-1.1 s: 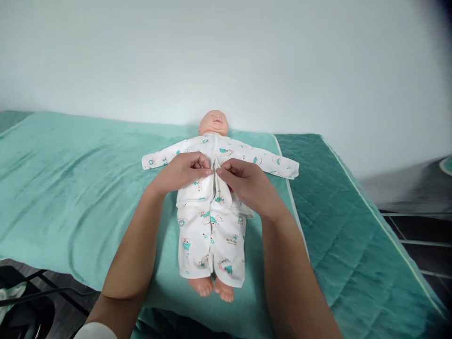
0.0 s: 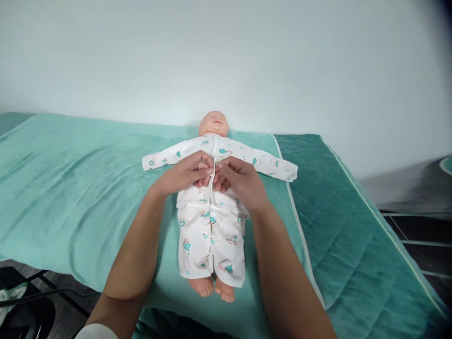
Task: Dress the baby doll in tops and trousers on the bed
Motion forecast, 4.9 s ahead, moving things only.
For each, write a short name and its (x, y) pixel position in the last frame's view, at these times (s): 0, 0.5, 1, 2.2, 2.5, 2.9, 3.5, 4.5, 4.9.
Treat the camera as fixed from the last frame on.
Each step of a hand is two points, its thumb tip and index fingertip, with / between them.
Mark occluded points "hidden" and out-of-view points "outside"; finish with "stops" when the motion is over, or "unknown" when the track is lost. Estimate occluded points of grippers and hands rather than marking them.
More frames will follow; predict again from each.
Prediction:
left hand: (217, 171)/(212, 171) (210, 174)/(212, 169) (204, 180)/(205, 172) (208, 176)/(205, 183) (210, 178)/(204, 185) (203, 180)/(204, 186) (209, 179)/(206, 185) (201, 156)/(200, 160) (208, 160)/(217, 152)
right hand: (215, 163)/(216, 173) (216, 163)/(217, 173) (209, 172)/(212, 173) (216, 179)/(214, 177) (215, 183)/(213, 182) (213, 184)/(213, 183) (212, 177)/(214, 178) (221, 164)/(222, 165) (224, 163)/(217, 156)

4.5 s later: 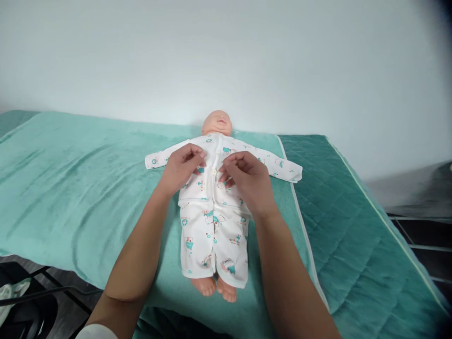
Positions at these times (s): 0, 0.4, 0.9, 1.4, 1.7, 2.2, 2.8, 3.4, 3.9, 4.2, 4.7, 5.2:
white printed baby trousers: (214, 244) (214, 244) (214, 244) (214, 244) (214, 244) (214, 244) (214, 244) (214, 244) (214, 244) (214, 244) (214, 244) (215, 233)
left hand: (205, 155)/(204, 160) (212, 159)/(221, 151) (211, 150)/(225, 135) (208, 150)/(222, 138) (206, 150)/(220, 139) (208, 149)/(220, 139) (155, 165)/(154, 150) (145, 163)/(147, 149) (166, 168)/(158, 152) (161, 169)/(153, 153) (184, 207)/(198, 193) (210, 286)/(216, 272)
right hand: (225, 163)/(226, 164) (228, 162)/(221, 155) (220, 164)/(218, 151) (215, 150)/(216, 141) (220, 149)/(213, 142) (214, 161)/(209, 147) (277, 181)/(285, 165) (282, 182)/(285, 175) (272, 183)/(282, 168) (273, 182)/(284, 165) (227, 230)/(216, 206) (220, 278)/(211, 269)

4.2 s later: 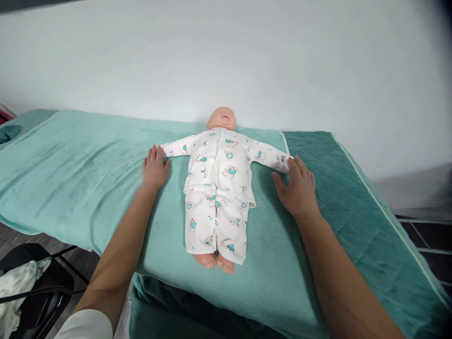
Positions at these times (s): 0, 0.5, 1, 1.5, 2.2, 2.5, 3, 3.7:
left hand: (168, 161)/(161, 147) (189, 193)/(202, 180) (212, 262)/(218, 249) (203, 260)/(200, 250) (195, 264)/(191, 264) (191, 265)/(194, 275) (211, 269)/(220, 259) (214, 270)/(222, 272)
right hand: (274, 173)/(286, 157) (228, 213)/(218, 190) (220, 251)/(212, 243) (212, 258)/(205, 249) (212, 269)/(207, 270) (209, 267)/(202, 264) (241, 267)/(239, 255) (246, 276)/(242, 275)

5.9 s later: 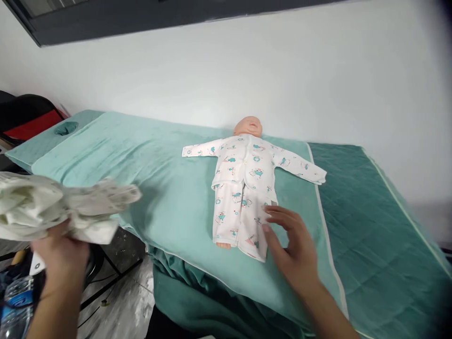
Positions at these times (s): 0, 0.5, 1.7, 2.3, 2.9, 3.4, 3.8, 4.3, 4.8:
bundle of cream baby clothes: (60, 209) (246, 191) (348, 232) stops
left hand: (86, 209)/(76, 198) (253, 203)/(245, 199) (250, 137)/(258, 133) (250, 137)/(254, 133) (248, 137)/(255, 136) (248, 137)/(255, 135) (248, 137)/(256, 135) stops
right hand: (264, 228)/(267, 217) (246, 218)/(270, 177) (266, 147)/(268, 134) (256, 142)/(251, 137) (256, 142)/(250, 138) (255, 142)/(248, 138) (254, 144)/(250, 132) stops

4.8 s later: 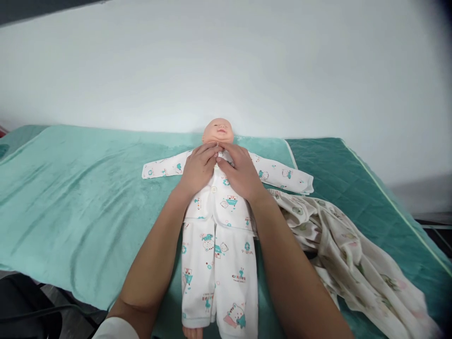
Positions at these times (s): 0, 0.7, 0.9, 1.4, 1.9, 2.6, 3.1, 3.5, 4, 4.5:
left hand: (214, 155)/(225, 151) (215, 154)/(224, 150) (213, 156)/(221, 152) (211, 171)/(217, 165) (213, 171)/(218, 166) (216, 169)/(217, 168) (216, 165)/(222, 167) (217, 165)/(221, 167) (217, 166)/(220, 168) (219, 168)/(218, 167)
right hand: (219, 160)/(215, 146) (226, 158)/(221, 149) (226, 160)/(220, 150) (225, 180)/(217, 169) (225, 179)/(213, 172) (227, 179)/(218, 174) (226, 180)/(214, 173) (229, 180)/(218, 173) (223, 180)/(213, 172) (224, 180)/(215, 173)

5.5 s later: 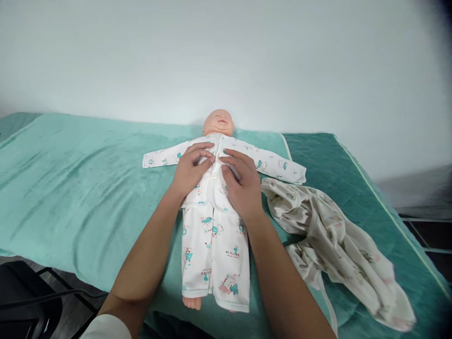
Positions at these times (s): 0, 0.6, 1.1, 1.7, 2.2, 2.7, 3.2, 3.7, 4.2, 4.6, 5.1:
white printed baby top: (215, 169) (215, 169) (214, 169) (215, 169) (215, 169) (252, 171) (252, 167) (252, 175) (256, 175) (254, 182) (256, 177)
bundle of cream baby clothes: (334, 241) (334, 241) (334, 241) (334, 241) (334, 241) (334, 241) (358, 245) (353, 233) stops
left hand: (214, 158)/(215, 161) (215, 177)/(212, 179) (212, 178)/(211, 180) (215, 177)/(215, 178) (214, 173)/(210, 173) (163, 144)/(162, 145) (190, 151)/(191, 144) (192, 146)/(191, 143) (179, 147)/(183, 143) (185, 156)/(198, 141) (181, 148)/(184, 142)
right hand: (226, 167)/(219, 162) (220, 174)/(219, 177) (219, 175)/(217, 178) (219, 175)/(218, 178) (219, 177)/(222, 179) (278, 160)/(273, 159) (278, 165)/(286, 162) (241, 144)/(238, 136) (262, 148)/(252, 140) (246, 160)/(239, 143) (248, 156)/(240, 140)

